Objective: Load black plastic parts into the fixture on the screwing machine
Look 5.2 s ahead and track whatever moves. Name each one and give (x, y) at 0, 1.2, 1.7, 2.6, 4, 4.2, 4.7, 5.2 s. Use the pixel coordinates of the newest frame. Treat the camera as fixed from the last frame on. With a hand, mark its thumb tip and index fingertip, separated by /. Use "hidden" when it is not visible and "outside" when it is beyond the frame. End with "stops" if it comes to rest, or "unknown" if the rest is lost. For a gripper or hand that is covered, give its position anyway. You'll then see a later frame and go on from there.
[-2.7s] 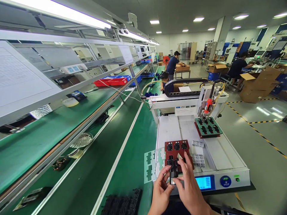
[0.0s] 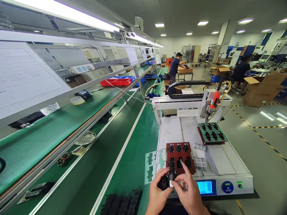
black plastic part: (171, 162) (169, 175) (171, 170) (172, 170) hidden hidden hidden hidden
sheet of sticker labels: (200, 160) (200, 160) (200, 160) (200, 160) (200, 160) (200, 160) (201, 160) (207, 158)
left hand: (173, 185)/(170, 171) (168, 186)/(169, 174) (170, 178)/(167, 165) (171, 177)/(167, 165) (213, 205)/(218, 197) (208, 187)/(210, 184) (202, 161)/(202, 156) (215, 160)/(211, 157)
right hand: (175, 179)/(182, 162) (175, 162)/(177, 155) (177, 168)/(177, 176) (175, 173)/(175, 167) unknown

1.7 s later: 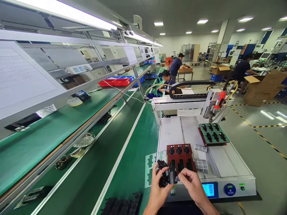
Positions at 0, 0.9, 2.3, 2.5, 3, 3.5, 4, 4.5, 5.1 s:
sheet of sticker labels: (202, 162) (202, 162) (202, 162) (202, 162) (202, 162) (208, 160) (211, 162) stops
left hand: (171, 183)/(168, 169) (172, 182)/(168, 169) (216, 211)/(222, 202) (210, 191)/(212, 188) (203, 164)/(204, 158) (217, 162)/(213, 160) (216, 158)/(213, 162) stops
right hand: (179, 173)/(179, 181) (176, 178)/(177, 172) unknown

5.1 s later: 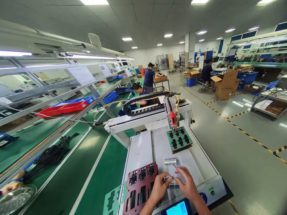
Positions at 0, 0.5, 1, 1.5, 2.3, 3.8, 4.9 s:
black plastic part: (151, 170) (151, 170) (151, 170) (147, 173) (131, 211) (123, 214) hidden
black plastic part: (142, 174) (142, 174) (142, 174) (142, 174) (142, 174) (143, 173) (127, 208)
sheet of sticker labels: (173, 179) (171, 177) (166, 186) stops
left hand: (173, 176)/(171, 180) (168, 173)/(167, 181) (160, 183)/(160, 175) (131, 204)/(137, 194) outside/(116, 209) outside/(108, 213) outside/(118, 202)
right hand: (178, 178)/(175, 171) (176, 177)/(176, 167) (163, 174)/(166, 161) (142, 169)/(152, 153) outside/(132, 188) (136, 176)/(137, 163) (113, 198)/(129, 168)

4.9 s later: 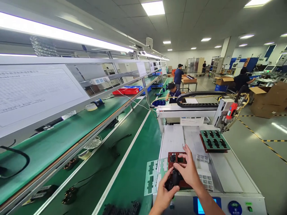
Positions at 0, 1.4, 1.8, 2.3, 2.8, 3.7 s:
black plastic part: (175, 177) (175, 181) (175, 180) (173, 179) (165, 185) (168, 180)
black plastic part: (173, 158) (173, 158) (173, 158) (173, 158) (173, 158) (176, 181)
left hand: (178, 186)/(174, 169) (175, 188)/(171, 174) (175, 188)/(171, 173) (172, 191)/(170, 176) (147, 197)/(158, 178) (175, 189)/(173, 174)
right hand: (177, 162)/(185, 146) (177, 181)/(185, 162) (177, 182)/(186, 164) (171, 189)/(175, 165) (173, 155)/(175, 148) (179, 182)/(181, 190)

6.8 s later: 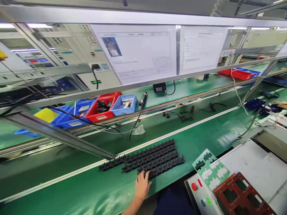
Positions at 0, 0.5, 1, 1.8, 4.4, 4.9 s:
bunch of black plastic parts: (146, 171) (147, 172) (206, 172) (253, 199) hidden hidden
bunch of black plastic parts: (106, 166) (106, 166) hidden hidden (109, 165) (142, 175)
left hand: (149, 181)/(150, 172) (151, 178)/(152, 171) (202, 177)/(207, 169) (235, 197)/(258, 188) (107, 168)/(109, 163) unknown

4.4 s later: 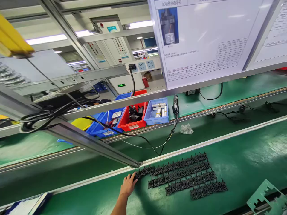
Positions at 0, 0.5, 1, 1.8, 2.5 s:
bunch of black plastic parts: (136, 176) (179, 206) outside hidden outside

